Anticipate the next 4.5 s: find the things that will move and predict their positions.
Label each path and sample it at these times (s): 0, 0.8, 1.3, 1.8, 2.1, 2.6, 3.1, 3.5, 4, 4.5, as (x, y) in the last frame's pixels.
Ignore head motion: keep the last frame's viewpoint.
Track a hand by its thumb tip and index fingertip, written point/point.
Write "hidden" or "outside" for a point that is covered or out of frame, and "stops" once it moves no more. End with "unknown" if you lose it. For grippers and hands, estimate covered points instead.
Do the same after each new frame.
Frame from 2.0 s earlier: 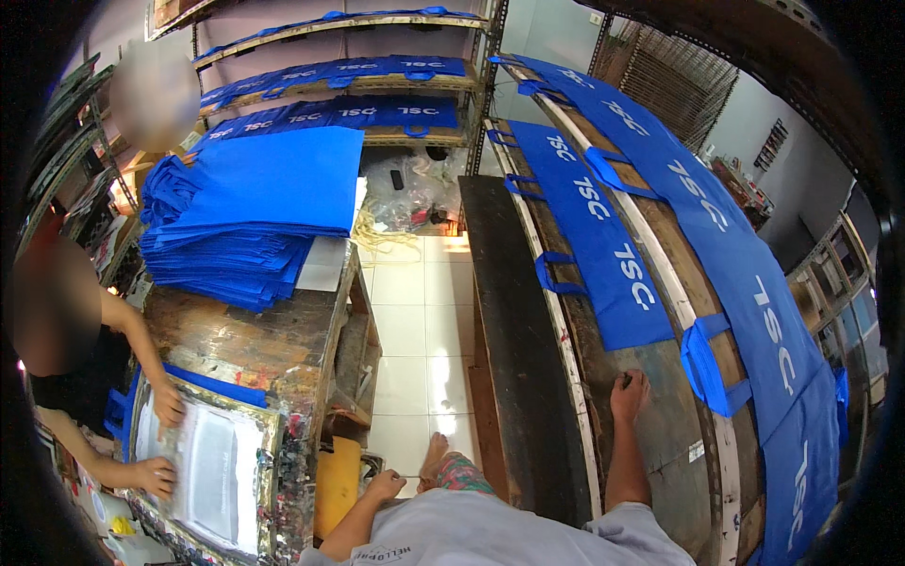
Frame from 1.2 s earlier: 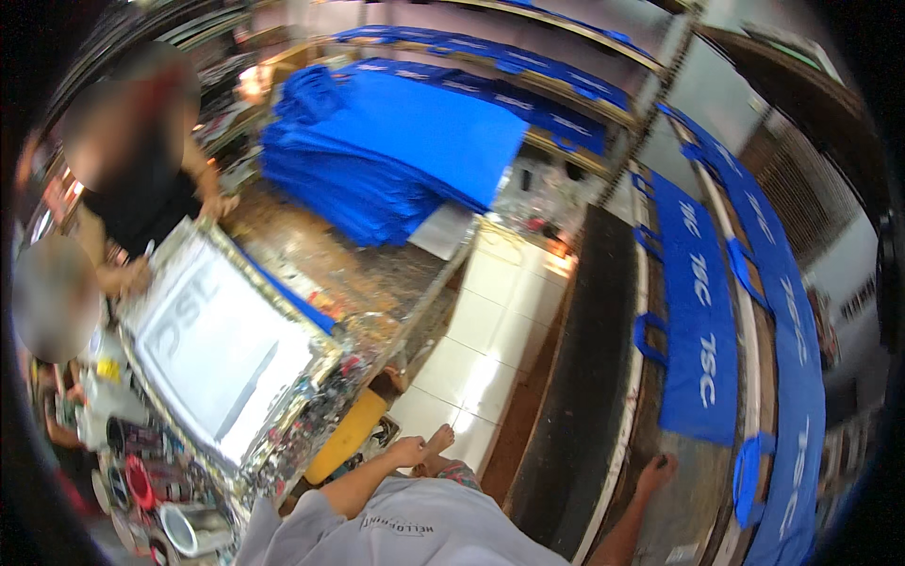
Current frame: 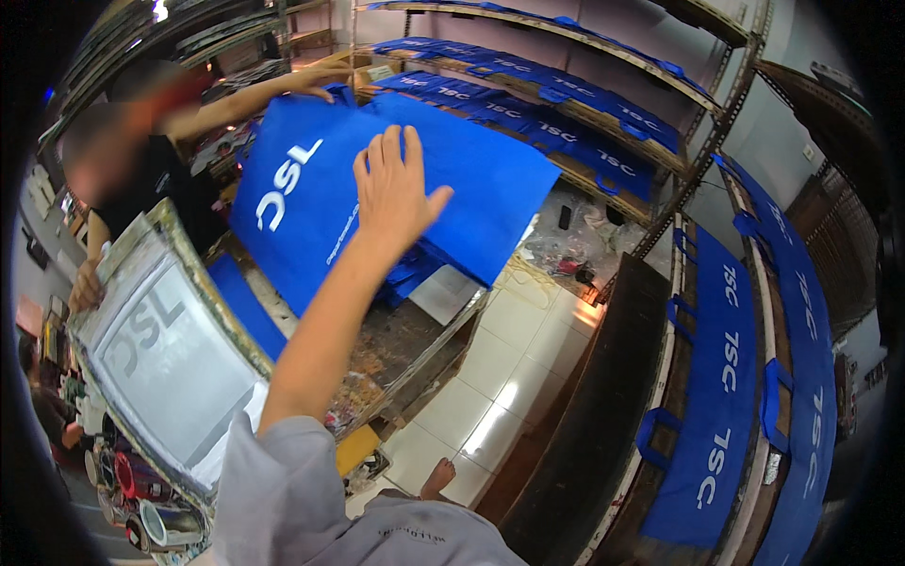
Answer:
blue tote bag with white DSL logo: (308, 198) (316, 200) (381, 220) (490, 462) outside (557, 540) outside outside outside outside
left hand: (443, 186)/(413, 130) (367, 199)/(359, 195) (385, 8)/(378, 19) unknown
right hand: (635, 555)/(639, 558) (633, 560)/(633, 562) (577, 528)/(593, 517) (507, 527)/(552, 497) outside outside outside unknown

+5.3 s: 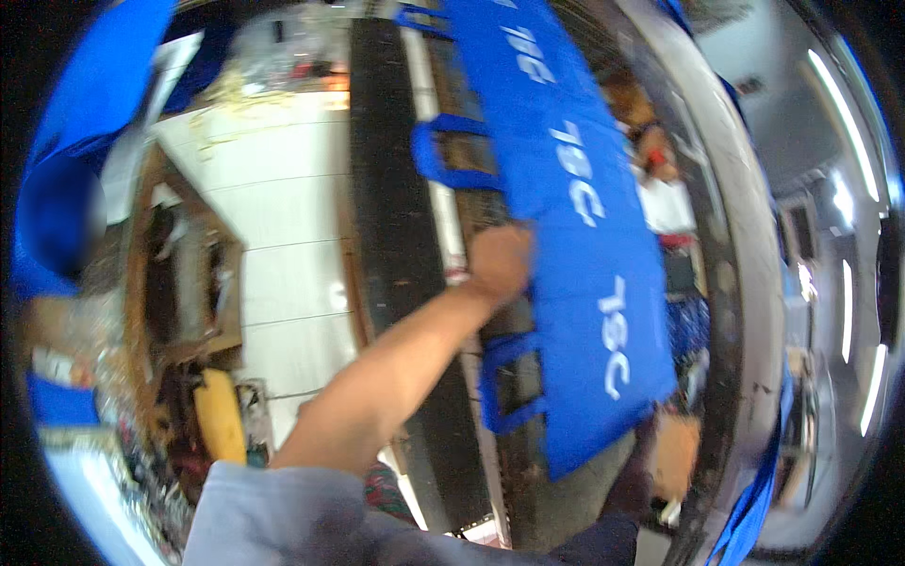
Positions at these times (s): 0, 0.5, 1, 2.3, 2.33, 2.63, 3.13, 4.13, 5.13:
blue tote bag with white DSL logo: hidden hidden hidden (514, 557) (525, 554) (533, 501) (565, 518) (607, 470) (600, 531)
right hand: (657, 403)/(657, 403) (624, 383)/(626, 372) (257, 386)/(253, 367) (575, 563)/(578, 552) (587, 560)/(590, 550) (616, 541)/(615, 533) (637, 528)/(636, 522) (660, 486)/(659, 485) (352, 372)/(339, 348)

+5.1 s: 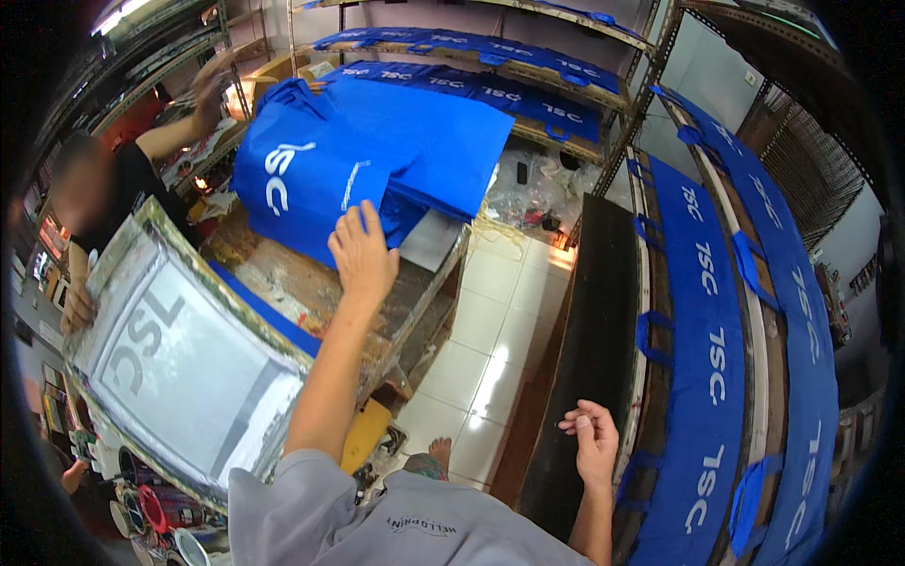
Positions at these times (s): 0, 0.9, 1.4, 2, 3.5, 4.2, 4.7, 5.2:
blue tote bag with white DSL logo: (308, 181) (504, 98) (590, 119) (576, 171) (643, 253) (636, 238) (642, 242) (644, 243)
left hand: (393, 251)/(365, 209) (543, 42)/(539, 47) (606, 41)/(607, 47) (570, 144)/(570, 150) (583, 249)/(585, 243) stops
right hand: (585, 418)/(582, 405) (491, 183)/(498, 149) (618, 180)/(616, 178) (611, 226)/(614, 233) (651, 265)/(658, 260) (631, 258)/(633, 258) (641, 260)/(642, 256) (634, 269)/(638, 264)

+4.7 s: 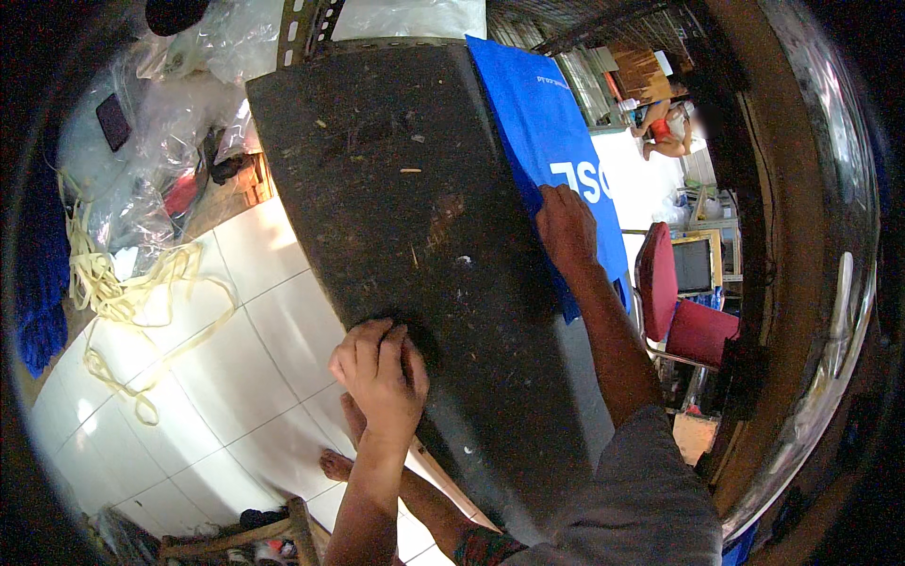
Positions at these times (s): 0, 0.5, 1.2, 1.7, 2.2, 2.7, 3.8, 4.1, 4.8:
blue tote bag with white DSL logo: (554, 170) (568, 177) (627, 228) stops
left hand: (406, 346)/(403, 329) (405, 343)/(401, 327) outside unknown
right hand: (550, 209)/(547, 191) (541, 245)/(545, 222) (367, 385)/(353, 357) (416, 537)/(409, 534) outside unknown

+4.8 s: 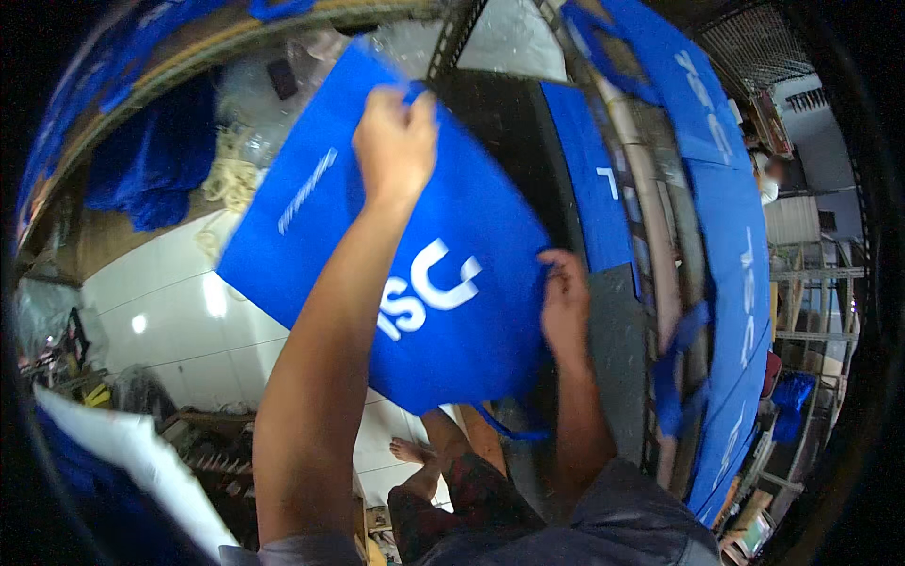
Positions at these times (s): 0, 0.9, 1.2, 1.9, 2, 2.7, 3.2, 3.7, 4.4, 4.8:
blue tote bag with white DSL logo: (591, 177) (591, 177) (591, 177) (591, 177) (591, 177) (591, 177) (591, 177) (609, 186) (611, 189) (619, 194)
blue tote bag with white DSL logo: (410, 255) (498, 200) (501, 189) (502, 188) (502, 188) (502, 188) (506, 182) (507, 184) (505, 185) (512, 187)
left hand: (418, 102)/(399, 100) (427, 205)/(428, 202) (427, 196)/(426, 196) (421, 195)/(423, 195) (422, 196)/(424, 196) (424, 191)/(424, 192) (427, 193)/(427, 194) (428, 193)/(429, 196) (431, 201)/(430, 200) (428, 202)/(428, 203)
right hand: (557, 277)/(547, 256) (616, 225)/(615, 223) (616, 221)/(615, 217) (610, 221)/(610, 214) (610, 221)/(609, 214) (613, 218)/(612, 211) (625, 241)/(636, 239) (631, 260)/(649, 272) stops

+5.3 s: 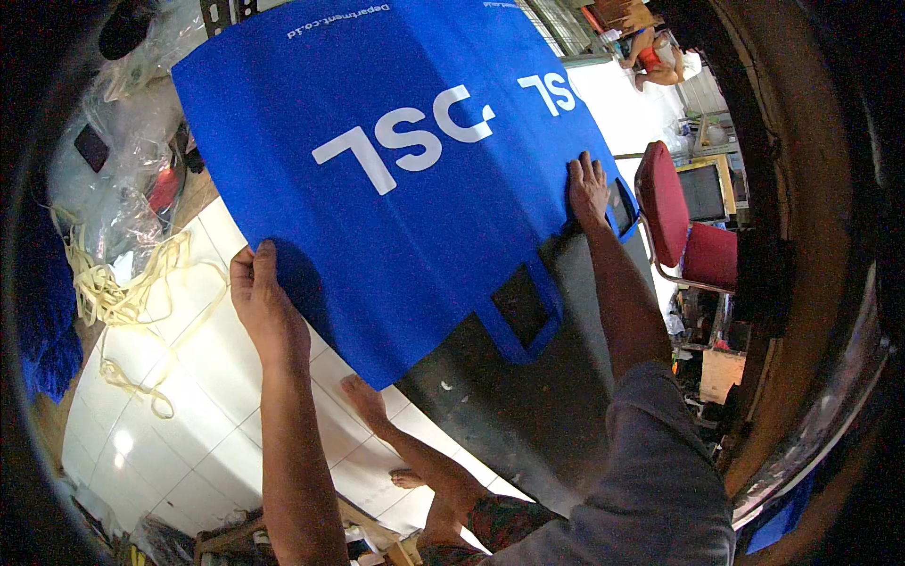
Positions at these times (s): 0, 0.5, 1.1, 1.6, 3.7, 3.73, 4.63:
blue tote bag with white DSL logo: (552, 102) (548, 99) (580, 121) hidden hidden hidden hidden
blue tote bag with white DSL logo: (375, 158) (370, 156) (376, 182) stops
blue tote bag with white DSL logo: hidden hidden hidden hidden (472, 509) (473, 498) (568, 312)
left hand: (264, 244)/(268, 246) (260, 241)/(262, 243) (305, 356)/(301, 338) (498, 542)/(494, 533) unknown
right hand: (564, 167)/(578, 152) (570, 166)/(575, 152) (457, 377)/(465, 340) (432, 521)/(425, 512) outside outside (666, 265)/(663, 261)

